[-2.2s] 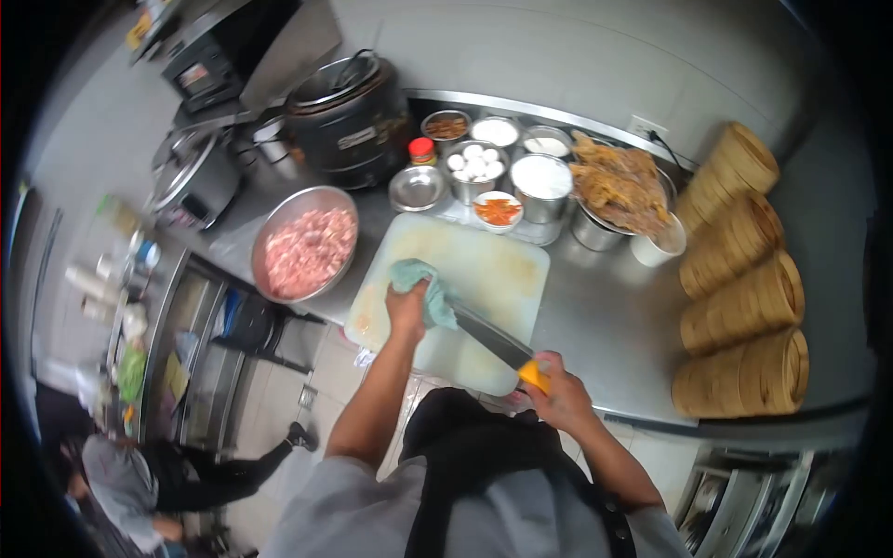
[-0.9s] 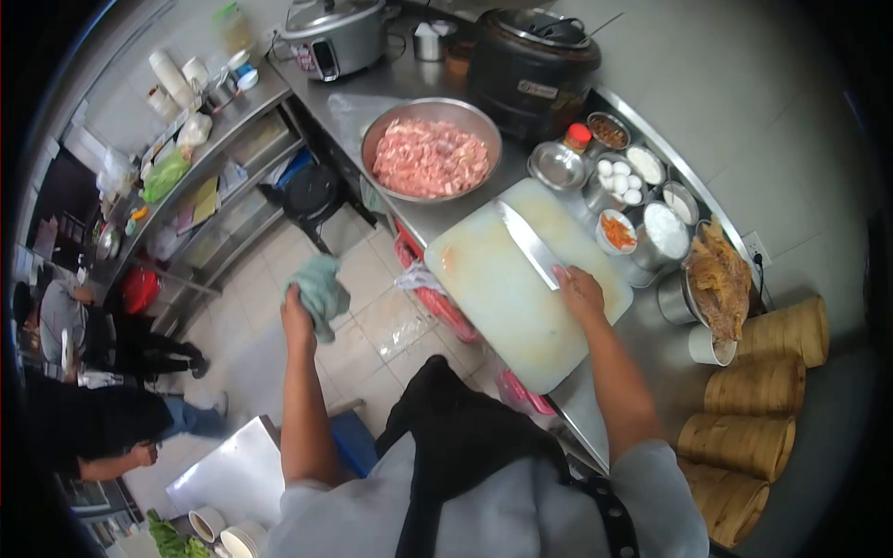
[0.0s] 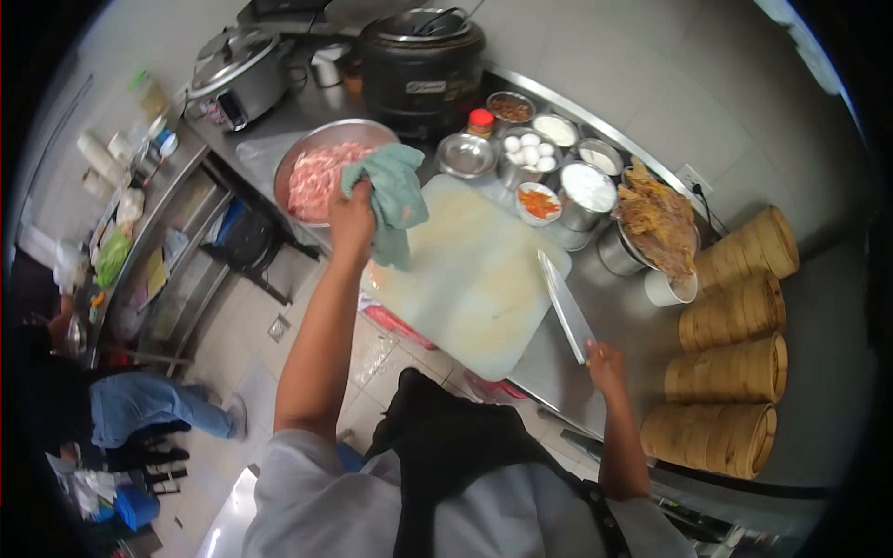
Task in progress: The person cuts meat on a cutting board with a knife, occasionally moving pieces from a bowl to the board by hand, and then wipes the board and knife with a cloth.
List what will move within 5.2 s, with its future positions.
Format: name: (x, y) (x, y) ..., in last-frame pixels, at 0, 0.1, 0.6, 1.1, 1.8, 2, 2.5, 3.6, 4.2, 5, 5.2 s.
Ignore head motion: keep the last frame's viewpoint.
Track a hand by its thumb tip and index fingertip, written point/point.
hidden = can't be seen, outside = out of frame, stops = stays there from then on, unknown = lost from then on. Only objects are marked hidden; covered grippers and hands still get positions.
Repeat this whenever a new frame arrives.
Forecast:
green cloth: (392, 195) (429, 187) (587, 254) (594, 348) (569, 335) stops
large knife with yellow handle: (569, 315) (581, 332) (661, 359) (665, 377) (635, 364) (565, 326) (487, 304) (441, 280) (532, 323) (401, 306) (381, 305)
left hand: (364, 177)/(372, 169) (399, 162)/(407, 158) (580, 217)/(580, 215) (589, 320)/(595, 306) (564, 334)/(564, 325) (495, 300)/(496, 294) (334, 303)/(329, 293) (343, 363)/(338, 352) (357, 296)/(342, 273) (380, 287)/(364, 260) (364, 279)/(349, 252)
right hand: (589, 338)/(594, 354) (599, 357)/(600, 373) (664, 398)/(652, 418) (651, 416)/(649, 423) (632, 404)/(623, 413) (588, 360)/(586, 368) (505, 328)/(518, 337) (478, 280)/(493, 276) (540, 348)/(552, 359) (406, 336)/(425, 342) (385, 330)/(401, 338)

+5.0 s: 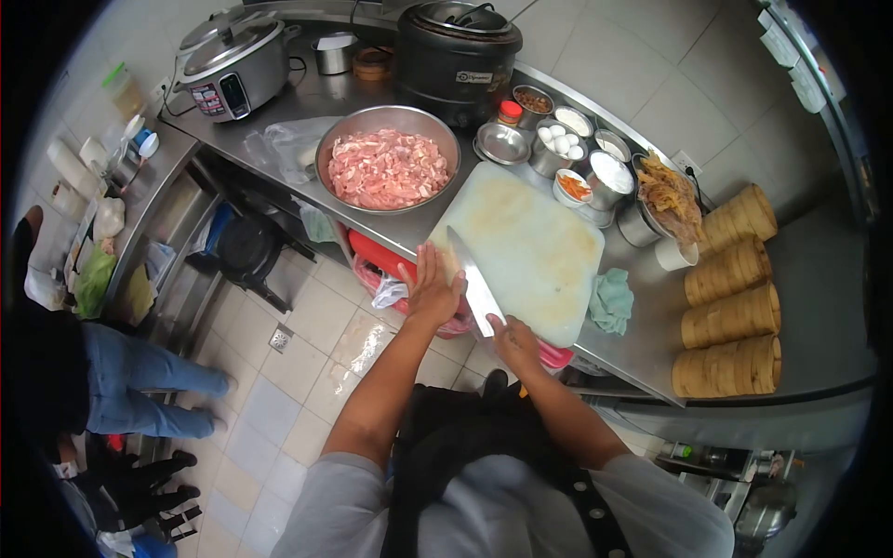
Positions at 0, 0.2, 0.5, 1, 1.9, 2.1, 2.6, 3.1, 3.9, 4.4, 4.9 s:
green cloth: (610, 300) (610, 300) (610, 300) (610, 300) (610, 300) (612, 300) (608, 298) (499, 243) (556, 323) (454, 262) (549, 264)
large knife with yellow handle: (477, 289) (459, 290) (398, 330) (531, 374) (616, 420) (634, 453) (663, 323) (571, 300) (632, 274) (624, 256) (620, 249)
left hand: (461, 271)/(434, 246) (448, 264)/(423, 238) (282, 346)/(272, 335) (337, 442)/(319, 431) (625, 321)/(637, 287) (609, 319)/(621, 298) (605, 295)/(607, 279) (516, 234)/(502, 224) (548, 343)/(563, 314) (462, 276)/(454, 247) (558, 276)/(535, 250)
right hand: (491, 316)/(501, 321) (472, 313)/(479, 320) (421, 337)/(434, 345) (551, 380)/(555, 391) (619, 442)/(620, 429) (632, 486)/(636, 478) (651, 386)/(669, 379) (592, 341)/(607, 317) (654, 322)/(662, 308) (650, 306)/(657, 291) (647, 298)/(653, 283)

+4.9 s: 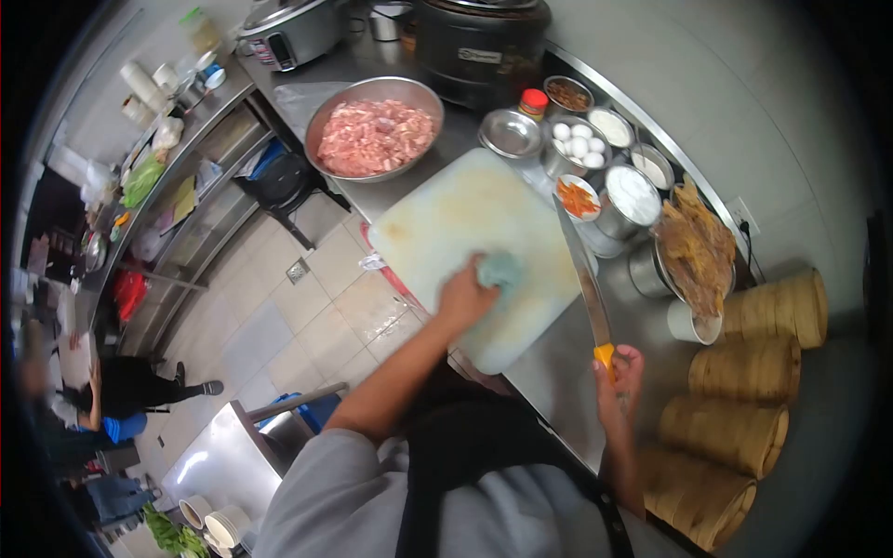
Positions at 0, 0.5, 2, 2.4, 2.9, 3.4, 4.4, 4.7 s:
green cloth: (498, 275) (478, 252) (506, 305) (499, 239) (399, 210) (294, 287) (307, 344) (308, 383)
large knife with yellow handle: (586, 286) (609, 307) (584, 281) (621, 306) (628, 320) (600, 293) (554, 275) (562, 274)
left hand: (495, 292)/(482, 255) (493, 282)/(496, 263) (508, 313)/(515, 283) (491, 253)/(506, 239) (426, 191)/(425, 187) (288, 264)/(281, 257) (269, 302)/(256, 299) (307, 377)/(299, 369)
right hand: (596, 360)/(617, 345) (607, 383)/(630, 369) (593, 356)/(613, 341) (614, 378)/(634, 367) (617, 396)/(637, 387) (605, 369)/(621, 356) (576, 352)/(591, 336) (581, 353)/(596, 337)

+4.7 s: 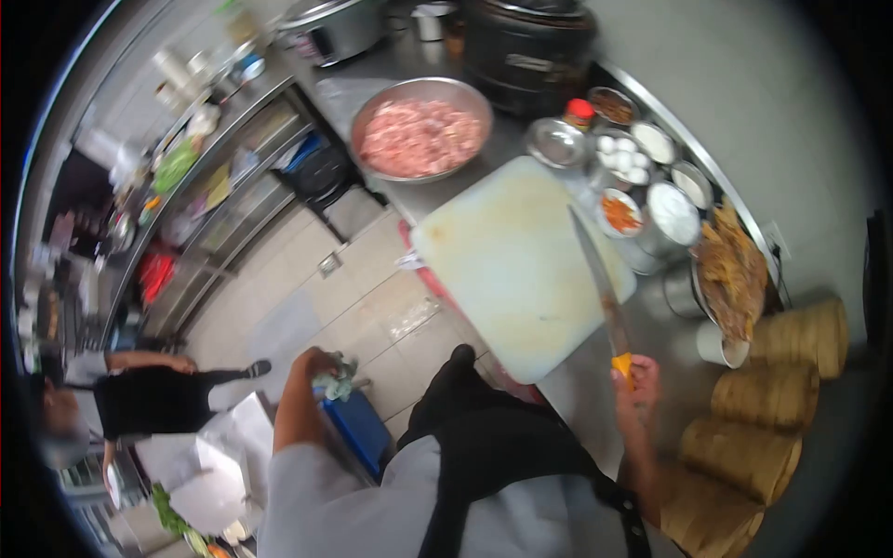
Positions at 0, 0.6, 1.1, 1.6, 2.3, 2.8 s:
green cloth: (336, 378) (519, 241) (551, 199) (540, 216) (542, 361) (403, 311)
large knife with yellow handle: (604, 290) (641, 307) (672, 380) (665, 320) (623, 283) (405, 327)
left hand: (337, 373)/(329, 364) (498, 262)/(480, 211) (547, 207)/(548, 187) (526, 207)/(535, 199) (527, 366)/(545, 345) (423, 309)/(410, 295)
right hand: (616, 369)/(632, 354) (636, 385)/(654, 374) (647, 444)/(663, 440) (651, 402)/(667, 394) (622, 360)/(639, 349) (484, 377)/(487, 345)

